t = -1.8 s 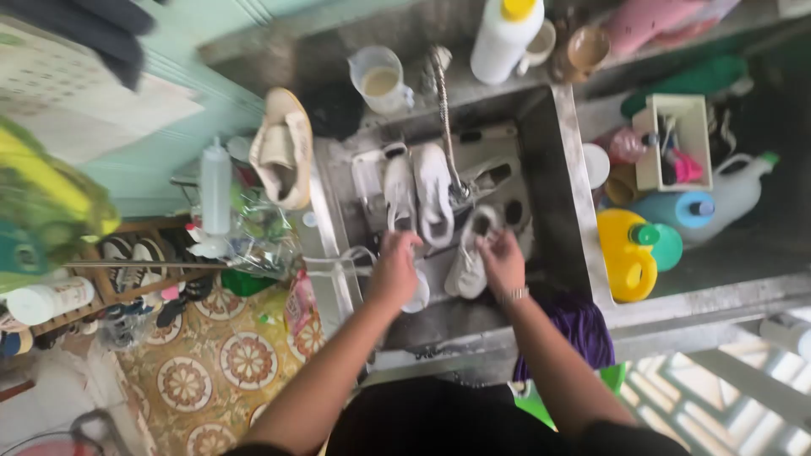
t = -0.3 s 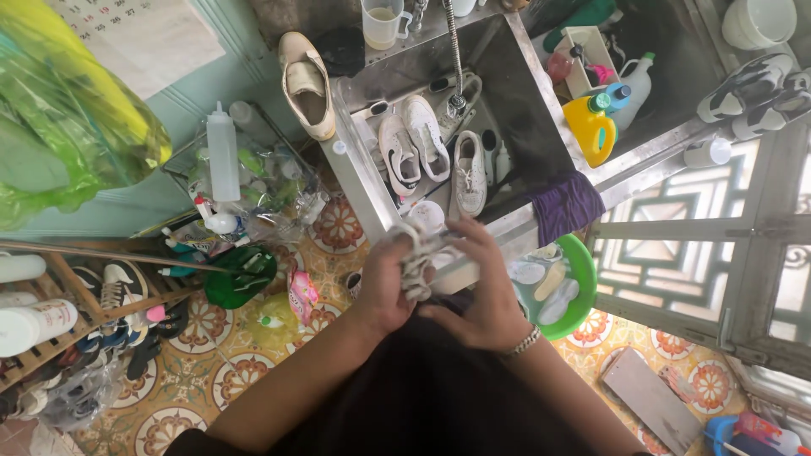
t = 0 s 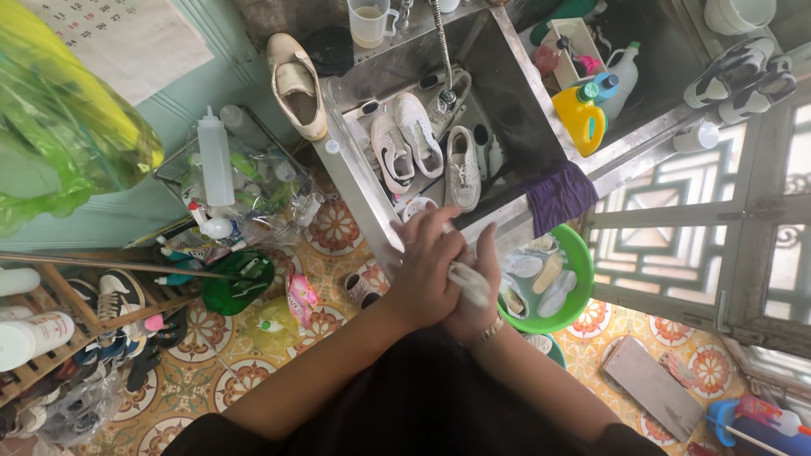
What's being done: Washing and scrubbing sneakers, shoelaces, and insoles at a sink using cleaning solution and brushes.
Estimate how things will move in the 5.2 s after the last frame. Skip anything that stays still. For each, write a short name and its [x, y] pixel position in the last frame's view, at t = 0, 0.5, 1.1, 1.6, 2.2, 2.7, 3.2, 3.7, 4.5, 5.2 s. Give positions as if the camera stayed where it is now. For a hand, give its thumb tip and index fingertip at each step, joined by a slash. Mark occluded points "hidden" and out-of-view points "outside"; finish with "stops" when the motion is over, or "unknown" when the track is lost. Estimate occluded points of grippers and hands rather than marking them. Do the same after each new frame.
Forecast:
bundle of white shoelaces: [466, 281] [415, 246] [441, 193] [417, 11] [390, 45] [388, 32] [387, 37] [387, 36] [384, 45] hidden
off-white laced sneaker: [463, 168] [463, 168] [463, 168] [463, 168] [463, 168] [463, 168] [463, 168] [463, 168] [463, 168] [493, 184]
left hand: [428, 267]/[433, 273] [426, 266]/[435, 229] [400, 170]/[442, 167] [396, 186]/[375, 193] [395, 187]/[377, 194] [395, 188]/[376, 191] [394, 187]/[376, 190] [393, 187]/[376, 190] [393, 195]/[378, 198] [393, 195]/[378, 198]
right hand: [490, 224]/[425, 211] [418, 267]/[433, 201] [453, 160]/[452, 153] outside [401, 25]/outside outside [399, 0]/outside outside [490, 114]/[491, 111] [500, 184]/[507, 184]

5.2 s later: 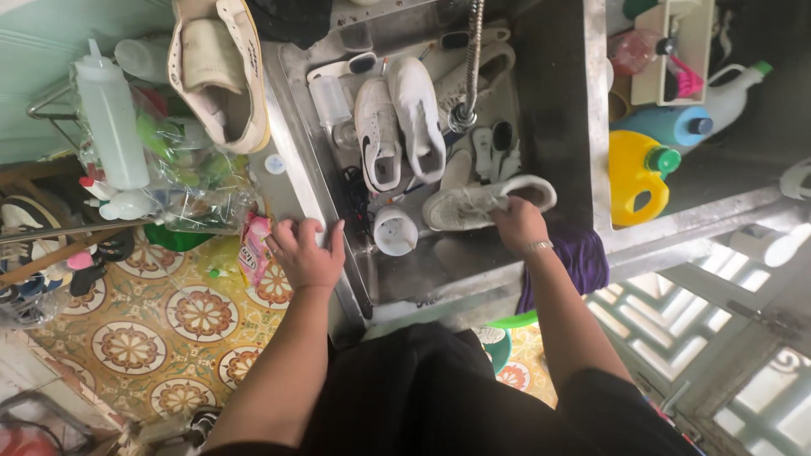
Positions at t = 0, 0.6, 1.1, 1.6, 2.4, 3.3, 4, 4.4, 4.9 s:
off-white laced sneaker: [488, 205] [389, 324] [335, 330] [337, 335] [328, 350] stops
left hand: [343, 225]/[320, 229] [345, 327]/[360, 299] [310, 322]/[301, 295] [339, 358]/[330, 330] [328, 375]/[317, 370] [306, 406]/[300, 402] [272, 414]/[270, 408] [264, 406]/[267, 389] [342, 372]/[323, 348]
right hand: [494, 214]/[504, 212] [453, 372]/[422, 361] [351, 361]/[344, 359] [377, 346]/[379, 347] [372, 334]/[374, 322] [377, 331]/[377, 327] [420, 338]/[423, 335] [450, 365]/[448, 360] [353, 348]/[361, 330]

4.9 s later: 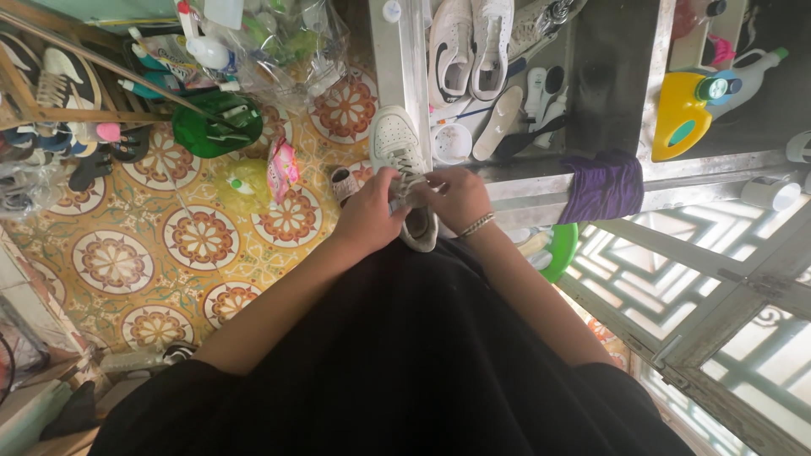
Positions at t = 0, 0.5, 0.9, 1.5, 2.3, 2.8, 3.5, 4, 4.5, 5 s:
off-white laced sneaker: [403, 174] [427, 165] [470, 137] [495, 204] [448, 192] [484, 186] [538, 183] [588, 167] [609, 162] [583, 152]
left hand: [407, 209]/[396, 177] [394, 195]/[383, 185] [443, 228]/[443, 209] [390, 201]/[429, 202] [452, 304]/[468, 227] [493, 270]/[516, 212] [607, 271]/[644, 264] [579, 318]/[548, 237] [537, 194]/[567, 184] [520, 171]/[551, 165]
right hand: [420, 189]/[427, 178] [441, 187]/[449, 157] [465, 205]/[486, 190] [429, 267]/[462, 210] [457, 190]/[409, 202] [488, 186]/[439, 203] [565, 227]/[512, 191] [546, 248]/[515, 195] [513, 248]/[520, 190] [521, 253]/[528, 186]

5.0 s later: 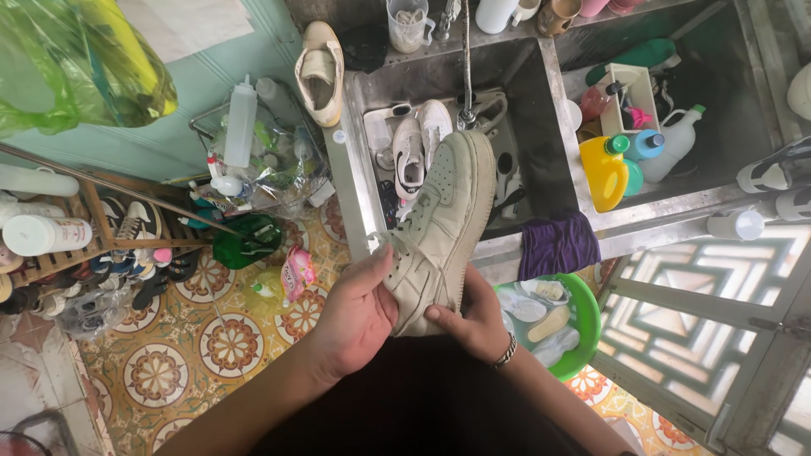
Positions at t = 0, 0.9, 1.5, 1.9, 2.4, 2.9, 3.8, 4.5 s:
off-white laced sneaker: [440, 228] [430, 222] [421, 212] [342, 145] [410, 204] [391, 213] [399, 216] [384, 211]
left hand: [380, 248]/[415, 241] [426, 277]/[443, 268] [394, 283]/[412, 241] [292, 209]/[336, 178] [419, 294]/[425, 247] [427, 298]/[415, 251] [364, 265]/[379, 261] [389, 271]/[393, 263]
right hand: [430, 314]/[437, 258] [424, 262]/[431, 244] [429, 331]/[437, 307] [438, 359]/[427, 354] [402, 249]/[404, 236] [416, 257]/[420, 254] [500, 311]/[457, 348] [398, 245]/[401, 242]

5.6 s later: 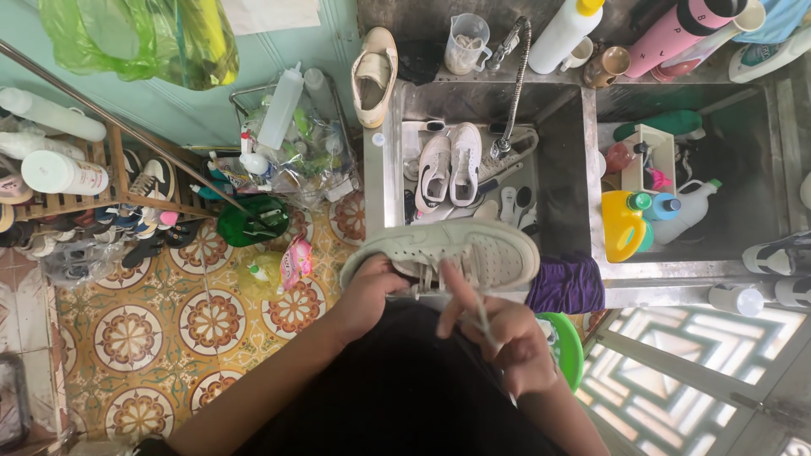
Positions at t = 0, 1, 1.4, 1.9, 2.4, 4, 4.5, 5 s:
off-white laced sneaker: [441, 257] [409, 228] [404, 217] [379, 198] [398, 213] hidden [369, 143] [353, 237]
left hand: [404, 280]/[419, 259] [412, 272]/[419, 257] [390, 269]/[402, 250] [376, 254]/[389, 222] [406, 265]/[412, 249] unknown
right hand: [520, 385]/[489, 350] [440, 274]/[443, 264] [547, 347]/[512, 353] [522, 397]/[497, 375] [417, 253]/[422, 237] [457, 260]/[457, 269] [486, 311]/[499, 324] [502, 234]/[514, 225]

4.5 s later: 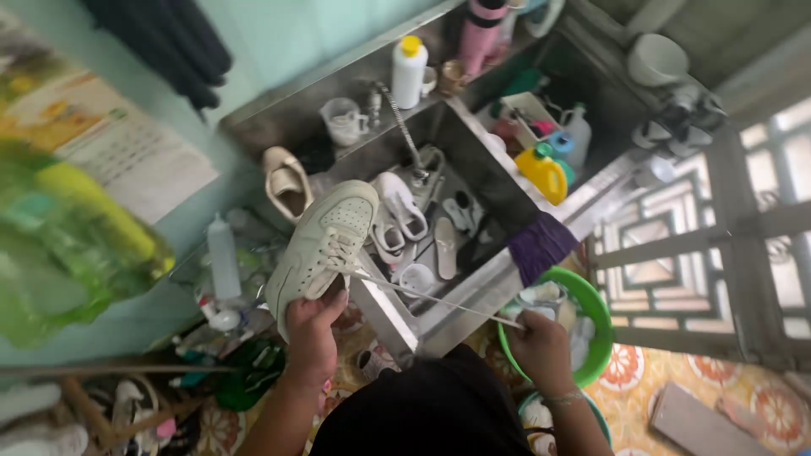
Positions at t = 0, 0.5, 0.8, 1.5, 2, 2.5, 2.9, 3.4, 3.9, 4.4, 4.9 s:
off-white laced sneaker: [323, 251] [355, 327] [366, 362] [358, 367] [361, 369] [370, 354] [370, 327] [371, 300] [364, 344] [342, 339] [352, 317]
off-white laced sneaker: [427, 171] [427, 171] [427, 171] [421, 186] [446, 201] [424, 205] stops
left hand: [342, 292]/[332, 264] [340, 341]/[356, 338] [366, 382]/[368, 378] [351, 380]/[345, 393] [355, 379]/[348, 374] [360, 367]/[359, 358] [365, 342]/[366, 329] [369, 322]/[377, 304] [351, 362]/[367, 339] [324, 367]/[328, 346] [367, 340]/[359, 322]
right hand: [500, 324]/[517, 328] [472, 252]/[478, 239] [426, 165]/[425, 133] [431, 176]/[424, 159] [440, 208]/[442, 202] [425, 220]/[428, 216] [443, 219]/[441, 210] [404, 285]/[402, 278] [393, 408]/[404, 392] [444, 410]/[442, 437] [503, 348]/[527, 355]

